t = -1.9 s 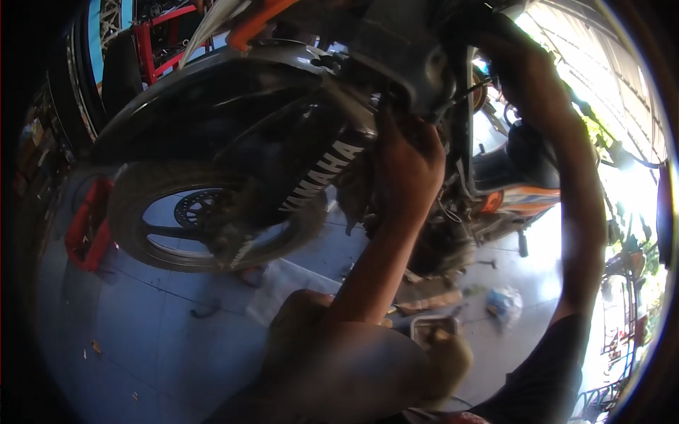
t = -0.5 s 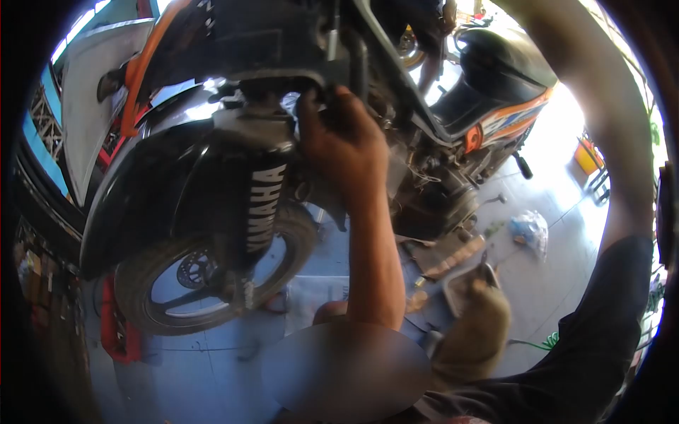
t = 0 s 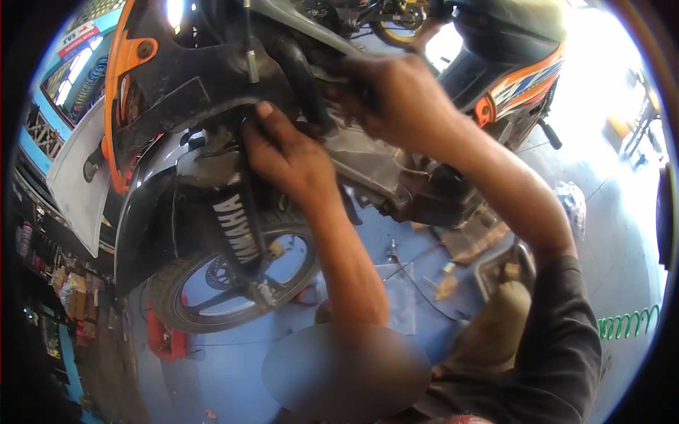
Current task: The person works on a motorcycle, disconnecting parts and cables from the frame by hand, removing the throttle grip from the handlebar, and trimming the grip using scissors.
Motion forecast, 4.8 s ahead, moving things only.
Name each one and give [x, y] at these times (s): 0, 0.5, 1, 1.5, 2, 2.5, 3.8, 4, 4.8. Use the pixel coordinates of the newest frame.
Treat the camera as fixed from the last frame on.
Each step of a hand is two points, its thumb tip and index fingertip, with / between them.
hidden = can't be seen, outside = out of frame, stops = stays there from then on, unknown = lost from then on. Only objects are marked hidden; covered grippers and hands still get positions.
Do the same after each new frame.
black control cable with metal ends: [249, 32] [249, 32] [249, 32] [249, 32] [249, 32] [249, 32] [356, 32] [360, 31] hidden
left hand: [264, 100]/[277, 99] [262, 107]/[271, 98] [263, 102]/[277, 108] [259, 110]/[269, 106] [279, 92]/[251, 95] [286, 116]/[246, 78] [293, 97]/[289, 106] [306, 98]/[251, 82] [298, 94]/[285, 104]
right hand: [339, 96]/[340, 77] [333, 114]/[319, 100] [340, 133]/[346, 123] [341, 149]/[335, 116] [332, 138]/[332, 101] [324, 109]/[331, 80] [325, 98]/[327, 86] [330, 81]/[340, 82] [235, 8]/outside

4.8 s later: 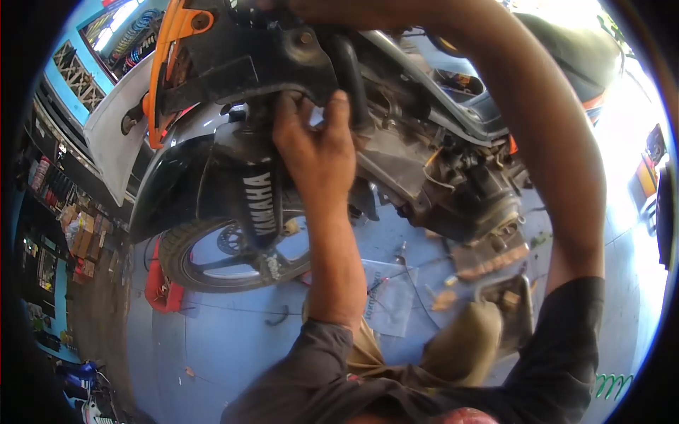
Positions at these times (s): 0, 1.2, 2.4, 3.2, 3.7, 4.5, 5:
black control cable with metal ends: hidden [92, 72] [95, 77] [84, 77] [95, 74] [96, 52] [79, 68]
left hand: [343, 92]/[329, 99] [338, 102]/[332, 94] [342, 97]/[329, 91] [328, 101]/[317, 93] [339, 97]/[332, 93] [363, 100]/[326, 99] [398, 104]/[365, 104]
right hand: [296, 3]/outside [228, 32]/[222, 11] [378, 93]/[373, 86] [392, 82]/[403, 77] [384, 96]/[385, 83] [401, 101]/[402, 80] [390, 93]/[391, 87]

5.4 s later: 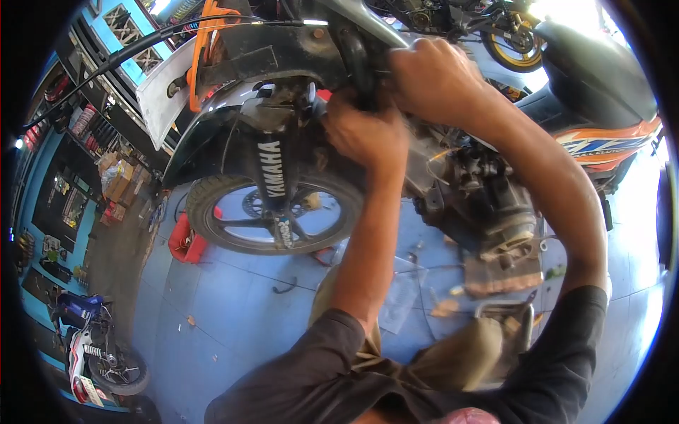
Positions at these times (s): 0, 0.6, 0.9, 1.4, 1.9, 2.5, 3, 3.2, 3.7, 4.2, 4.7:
black control cable with metal ends: [129, 52] [147, 28] [145, 26] [159, 17] [160, 17] [175, 24] [228, 13] [191, 21] [153, 38] [166, 25] [174, 21]
left hand: [382, 90]/[362, 94] [379, 87]/[359, 97] [379, 87]/[357, 93] [380, 91]/[360, 95] [381, 90]/[359, 94] [349, 100]/[375, 61] [344, 99]/[374, 68] [340, 97]/[370, 68] [343, 79]/[366, 63] [333, 87]/[376, 63] [348, 73]/[369, 65]
right hand: [401, 77]/[408, 75] [407, 89]/[418, 83] [410, 88]/[416, 80] [422, 96]/[427, 90] [422, 71]/[426, 59] [417, 80]/[424, 78] [442, 101]/[449, 98] [440, 105]/[442, 103] [392, 91]/[404, 86] [401, 77]/[418, 74] [408, 82]/[411, 75]

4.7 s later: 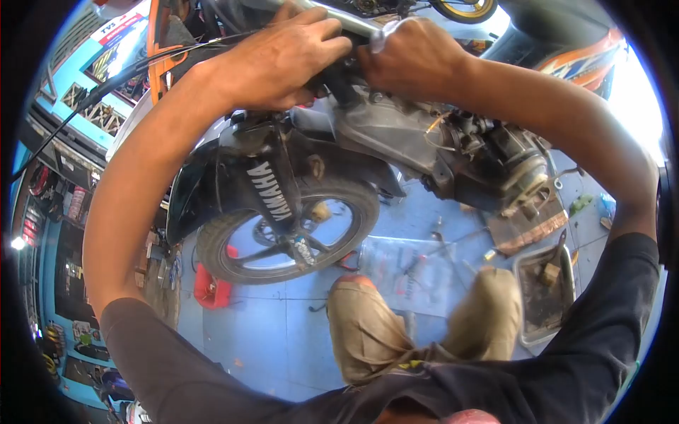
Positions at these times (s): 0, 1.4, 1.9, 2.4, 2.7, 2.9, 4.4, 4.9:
black control cable with metal ends: [122, 77] [96, 128] [71, 151] [45, 201] [38, 210] [39, 211] hidden hidden
left hand: [314, 69]/[332, 54] [225, 63]/[250, 23] [209, 50]/[252, 13] [185, 42]/[208, 8] [200, 48]/[230, 17] [197, 51]/[228, 18] [195, 51]/[231, 28] [210, 47]/[226, 37]
right hand: [377, 61]/[377, 52] [427, 81]/[437, 80] [404, 77]/[397, 70] [385, 66]/[386, 64] [382, 64]/[384, 63] [384, 63]/[384, 61] [389, 61]/[393, 58] [394, 63]/[393, 57]

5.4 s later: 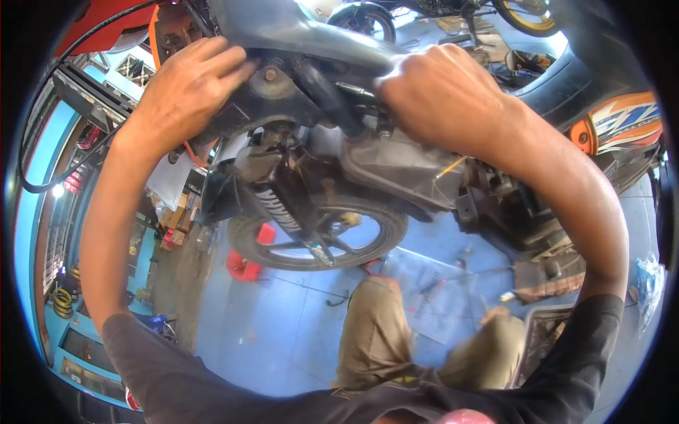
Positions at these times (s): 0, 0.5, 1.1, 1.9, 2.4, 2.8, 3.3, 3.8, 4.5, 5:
black control cable with metal ends: [58, 180] [68, 207] [71, 211] [78, 196] [73, 179] [77, 186] [79, 178] [149, 120] hidden hidden
left hand: [210, 88]/[247, 65] [203, 82]/[236, 54] [212, 80]/[240, 64] [217, 89]/[231, 70] [196, 88]/[215, 70] [193, 85]/[192, 76] [177, 83]/[186, 47] [194, 148]/[182, 134] [136, 70]/[130, 68] [293, 130]/[249, 135]
right hand: [399, 95]/[406, 94] [431, 112]/[426, 105] [425, 95]/[424, 88] [414, 99]/[418, 96] [393, 93]/[394, 87] [385, 98]/[392, 95] [387, 91]/[397, 91] [219, 86]/[208, 70] [187, 57]/[171, 48] [183, 73]/[167, 67]

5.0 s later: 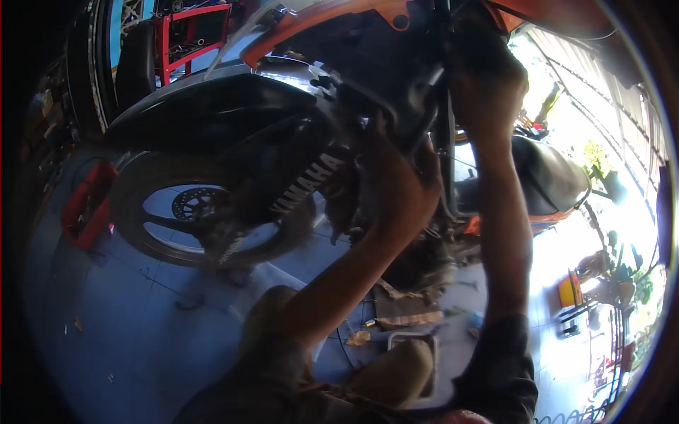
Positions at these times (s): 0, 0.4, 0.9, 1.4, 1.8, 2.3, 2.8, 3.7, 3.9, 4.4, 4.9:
black control cable with metal ends: hidden [435, 43] hidden hidden hidden hidden hidden [566, 62] [548, 36] hidden hidden
left hand: [422, 143]/[392, 111] [426, 122]/[404, 91] [426, 124]/[404, 87] [420, 128]/[398, 93] [424, 120]/[396, 85] [424, 119]/[400, 82] [420, 114]/[402, 86] [414, 127]/[388, 103] [414, 131]/[389, 112] [424, 133]/[390, 115] [421, 133]/[398, 114]
right hand: [450, 42]/[454, 24] [464, 71]/[455, 57] [452, 30]/[453, 20] [447, 30]/[451, 18] [432, 38]/[431, 34] [405, 54]/[411, 53] [427, 29]/[424, 38] [435, 16]/[441, 15] [442, 22]/[436, 18] [438, 25]/[435, 27] [431, 41]/[428, 38]

